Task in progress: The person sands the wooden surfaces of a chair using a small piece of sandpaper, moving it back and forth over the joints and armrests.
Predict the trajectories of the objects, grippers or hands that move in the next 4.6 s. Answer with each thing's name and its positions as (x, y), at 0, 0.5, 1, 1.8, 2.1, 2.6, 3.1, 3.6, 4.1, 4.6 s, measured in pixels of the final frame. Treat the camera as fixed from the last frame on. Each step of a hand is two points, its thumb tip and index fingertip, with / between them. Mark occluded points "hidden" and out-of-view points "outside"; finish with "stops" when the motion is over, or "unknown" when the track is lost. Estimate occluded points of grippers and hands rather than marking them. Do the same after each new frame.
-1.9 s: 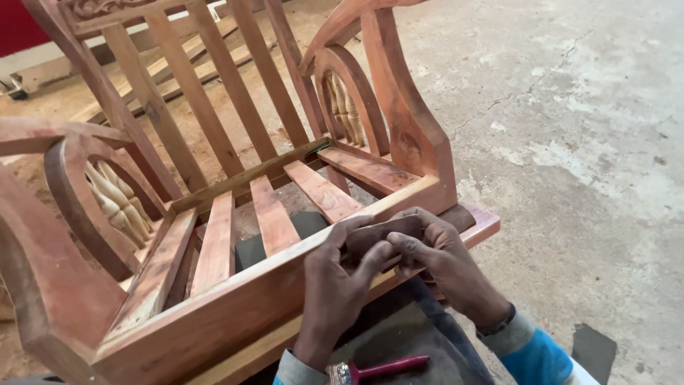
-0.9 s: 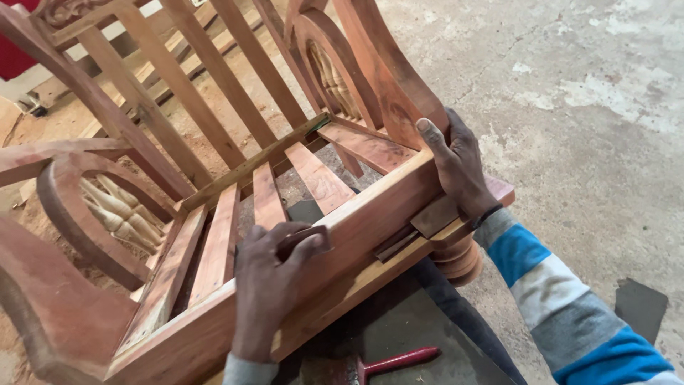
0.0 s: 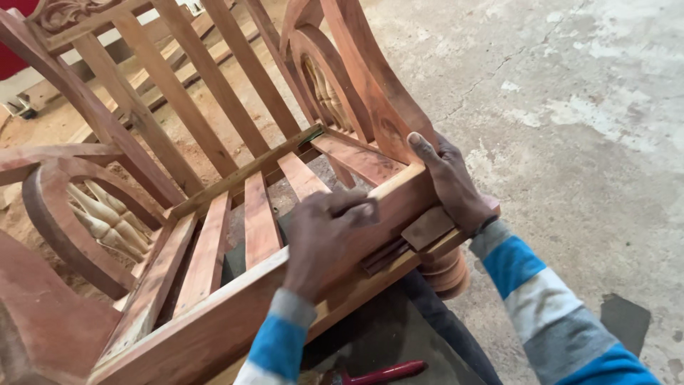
small folded brown sandpaper piece: (358, 211) (363, 202) (369, 194) (369, 202) (357, 206) (358, 204) (354, 208) (356, 206) (367, 197) (379, 184)
left hand: (364, 212)/(364, 201) (370, 203)/(373, 197) (376, 194)/(381, 190) (373, 201)/(373, 191) (369, 205)/(367, 196) (368, 204)/(364, 197) (364, 206)/(360, 197) (360, 207)/(358, 199) (376, 195)/(371, 188) (389, 186)/(386, 181)
right hand: (412, 136)/(402, 131) (418, 140)/(410, 153) (471, 125)/(437, 154) (470, 126)/(435, 158) (474, 127)/(436, 158) (467, 129)/(434, 161) (464, 132)/(435, 165) (456, 134)/(433, 167) (455, 135)/(433, 167) (449, 138)/(433, 169)

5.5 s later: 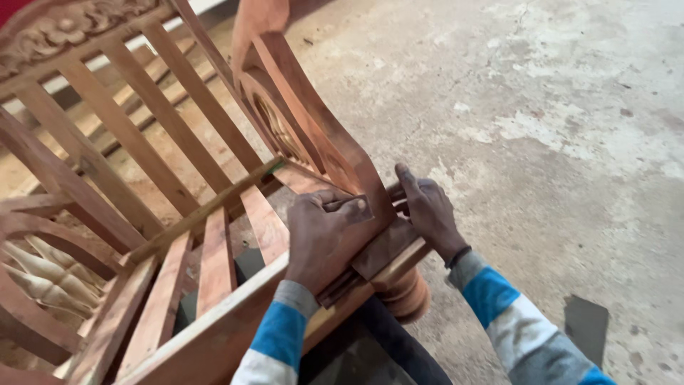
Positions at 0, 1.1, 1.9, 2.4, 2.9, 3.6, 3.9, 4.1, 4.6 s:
left hand: (358, 208)/(356, 204) (357, 205)/(358, 203) (363, 206)/(357, 205) (361, 197)/(354, 201) (358, 195)/(349, 202) (361, 196)/(354, 201) (360, 194)/(354, 202) (356, 192)/(344, 196) (359, 194)/(351, 201)

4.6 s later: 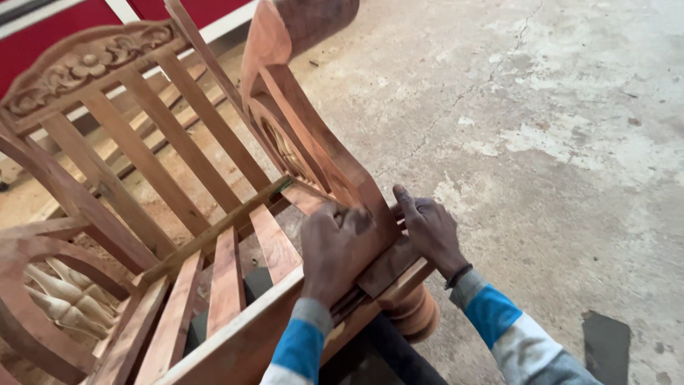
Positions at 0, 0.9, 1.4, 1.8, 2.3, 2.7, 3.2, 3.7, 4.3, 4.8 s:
small folded brown sandpaper piece: (356, 221) (357, 221) (359, 231) (353, 222) (353, 221) (355, 238) (341, 223) (335, 228) (328, 230) (333, 257)
left hand: (360, 214)/(353, 221) (359, 213)/(355, 219) (364, 219)/(358, 222) (360, 215)/(350, 220) (357, 220)/(350, 225) (364, 228)/(354, 228) (345, 221)/(339, 228) (339, 221)/(336, 225) (330, 227)/(323, 231) (340, 238)/(329, 243)

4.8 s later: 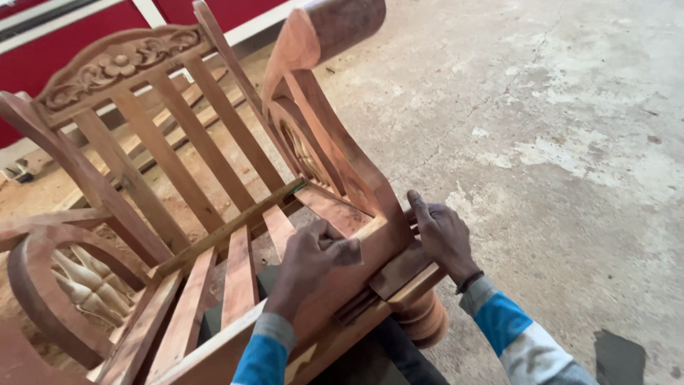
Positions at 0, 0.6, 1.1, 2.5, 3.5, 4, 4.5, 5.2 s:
small folded brown sandpaper piece: (344, 251) (340, 258) (332, 244) (319, 274) (272, 252) (334, 346) (291, 348) (303, 265)
left hand: (352, 233)/(341, 238) (349, 239)/(339, 243) (336, 240)/(328, 245) (328, 256)/(320, 257) (261, 235)/(261, 247) (318, 370)/(310, 327) (286, 365)/(271, 339) outside/(126, 383)
right hand: (413, 191)/(405, 218) (413, 192)/(405, 218) (415, 191)/(408, 216) (412, 190)/(405, 217) (427, 190)/(411, 204) (347, 326)/(343, 293) (325, 351)/(307, 329) (336, 294)/(290, 268)

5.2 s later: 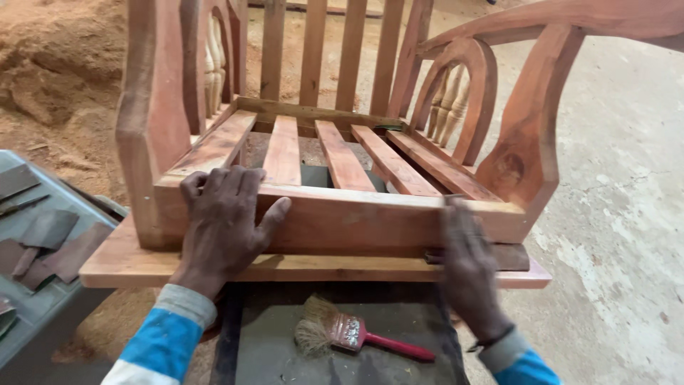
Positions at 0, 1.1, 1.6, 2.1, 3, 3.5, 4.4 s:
small folded brown sandpaper piece: (454, 203) (487, 206) (366, 199) (364, 193) hidden hidden hidden
left hand: (287, 201)/(261, 176) (299, 220)/(270, 179) (301, 221)/(275, 175) stops
right hand: (454, 244)/(450, 197) (470, 253)/(478, 206) (377, 249)/(361, 214) (369, 260)/(365, 217) (523, 237)/(506, 206) (373, 238)/(370, 204) (508, 236)/(515, 194)

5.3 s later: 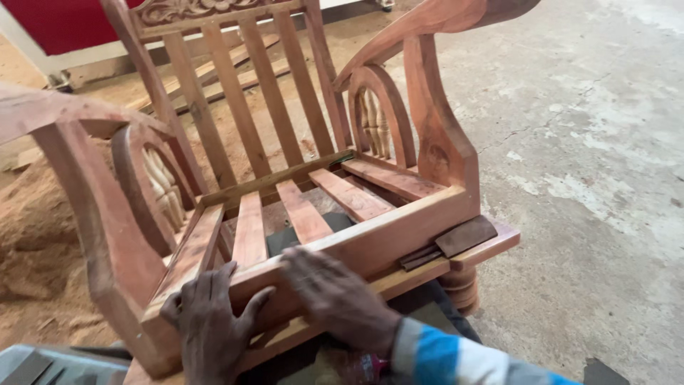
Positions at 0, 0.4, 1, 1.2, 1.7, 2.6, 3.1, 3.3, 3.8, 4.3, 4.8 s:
left hand: (268, 290)/(230, 261) (268, 287)/(227, 263) (270, 288)/(228, 263) (272, 288)/(232, 262) (272, 289)/(229, 263) (266, 295)/(223, 268) (264, 295)/(222, 271) (264, 292)/(223, 268) (244, 294)/(218, 270) (241, 309)/(176, 283) (186, 330)/(93, 323)
right hand: (312, 305)/(297, 264) (380, 253)/(361, 220) (438, 231)/(425, 192) (345, 285)/(323, 248) (391, 252)/(370, 224) (332, 286)/(307, 256) (358, 267)/(332, 241) (426, 241)/(409, 202) (282, 315)/(247, 285) (307, 295)/(277, 264) (397, 267)/(377, 225)

